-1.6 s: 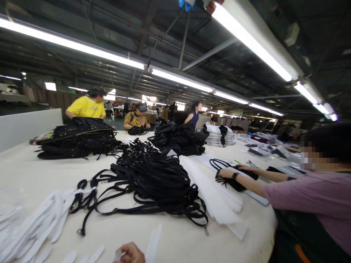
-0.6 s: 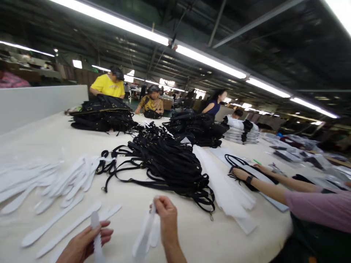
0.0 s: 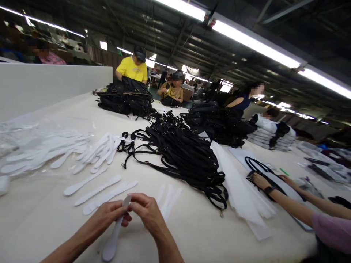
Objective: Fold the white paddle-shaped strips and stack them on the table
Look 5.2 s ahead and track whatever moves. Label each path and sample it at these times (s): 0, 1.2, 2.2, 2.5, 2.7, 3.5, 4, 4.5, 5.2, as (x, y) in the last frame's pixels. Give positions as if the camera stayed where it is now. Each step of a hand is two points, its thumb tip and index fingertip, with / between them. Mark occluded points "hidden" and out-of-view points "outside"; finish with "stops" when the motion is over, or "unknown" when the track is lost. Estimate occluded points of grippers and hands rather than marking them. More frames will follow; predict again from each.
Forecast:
stack of white paddle-shaped strips: (117, 229) (115, 215) (118, 190) (120, 190) (121, 195) (129, 205) (114, 227) (100, 215) (116, 227)
white paddle-shaped strip: hidden (164, 199) (158, 185) (171, 179) stops
left hand: (131, 205)/(131, 212) (121, 199)/(123, 205) (106, 197)/(110, 191) (104, 199)/(109, 196) (108, 199)/(108, 200) (131, 211)/(132, 214) (129, 207)/(131, 211) (114, 194)/(119, 201) (131, 211)/(133, 217)
right hand: (133, 202)/(129, 197) (165, 189)/(168, 179) (145, 216)/(143, 203) (159, 206)/(156, 196) (140, 201)/(143, 188) (132, 196)/(134, 199) (133, 197)/(133, 200) (172, 188)/(172, 184) (131, 200)/(132, 205)

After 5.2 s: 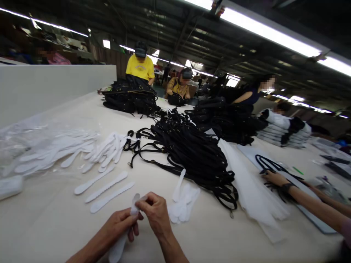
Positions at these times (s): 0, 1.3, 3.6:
stack of white paddle-shaped strips: (125, 230) (174, 209) (177, 213)
left hand: (139, 213)/(141, 218) (120, 203)/(126, 203) unknown
right hand: (139, 202)/(140, 206) (174, 191)/(175, 188) (122, 204)/(117, 193)

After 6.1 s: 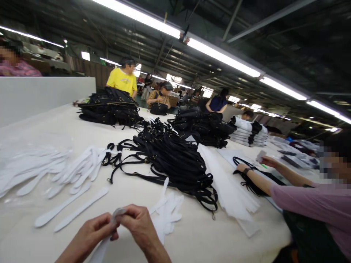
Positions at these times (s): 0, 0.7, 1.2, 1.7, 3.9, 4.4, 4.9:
stack of white paddle-shaped strips: (106, 239) (105, 222) (114, 228) (122, 234) hidden hidden hidden
stack of white serrated paddle-shaped strips: (82, 209) (82, 209) (82, 209) (82, 209) (103, 148) (134, 144) (107, 197)
white paddle-shaped strip: hidden (127, 209) (138, 214) (146, 222) hidden hidden hidden
left hand: (119, 222)/(114, 235) (113, 210)/(114, 212) unknown
right hand: (117, 218)/(115, 218) (122, 210)/(125, 211) (145, 204)/(144, 203) (139, 206)/(138, 206) (122, 171)/(118, 159) (138, 168)/(134, 155) (112, 206)/(112, 205)

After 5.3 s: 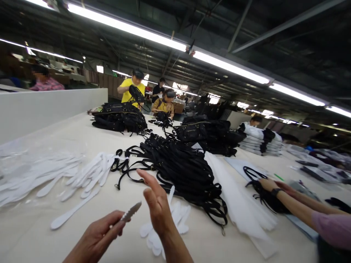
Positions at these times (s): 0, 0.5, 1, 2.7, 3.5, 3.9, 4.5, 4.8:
stack of white serrated paddle-shaped strips: (126, 217) (125, 213) (124, 210) (126, 230) (117, 222) (115, 222) (119, 216) (107, 205)

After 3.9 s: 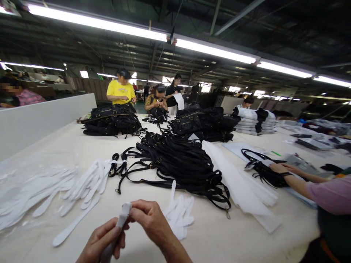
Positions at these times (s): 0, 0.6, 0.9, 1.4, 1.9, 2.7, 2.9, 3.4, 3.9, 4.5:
stack of white serrated paddle-shaped strips: (117, 229) (121, 222) (106, 213) (120, 221) (127, 229) (123, 230) (116, 215) (121, 231) (131, 231) (112, 235)
white paddle-shaped strip: hidden hidden (140, 210) (155, 228) hidden hidden hidden hidden hidden hidden
white paddle-shaped strip: hidden hidden hidden hidden hidden (136, 209) (143, 207) (157, 224) hidden hidden
left hand: (121, 223)/(126, 227) (126, 218)/(128, 219) (110, 205)/(114, 202) (124, 215)/(130, 219) (133, 223)/(136, 224) (128, 214)/(132, 214) (117, 207)/(121, 204) (127, 217)/(131, 222) (135, 225)/(140, 225) (123, 214)/(128, 220)
right hand: (130, 209)/(123, 209) (132, 207)/(134, 210) (154, 193)/(155, 201) (157, 204)/(154, 196) (136, 213)/(136, 217) (139, 206)/(138, 212) (151, 197)/(150, 203) (177, 205)/(180, 193) (139, 218)/(137, 221) (176, 195)/(174, 200)

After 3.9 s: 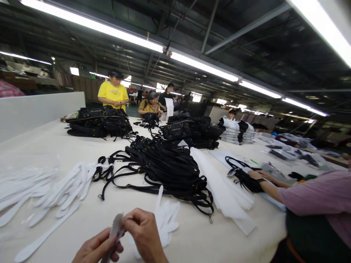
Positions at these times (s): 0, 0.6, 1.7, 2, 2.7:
stack of white serrated paddle-shaped strips: (114, 235) (93, 240) (104, 244) (79, 236) (101, 260)
left hand: (119, 229)/(123, 230) (106, 217)/(111, 224) (112, 225)/(117, 227) (81, 218)/(88, 221) (113, 238)/(117, 247)
right hand: (123, 221)/(121, 225) (163, 198)/(160, 203) (116, 215)/(119, 221) (156, 195)/(157, 203) (114, 227)/(112, 233)

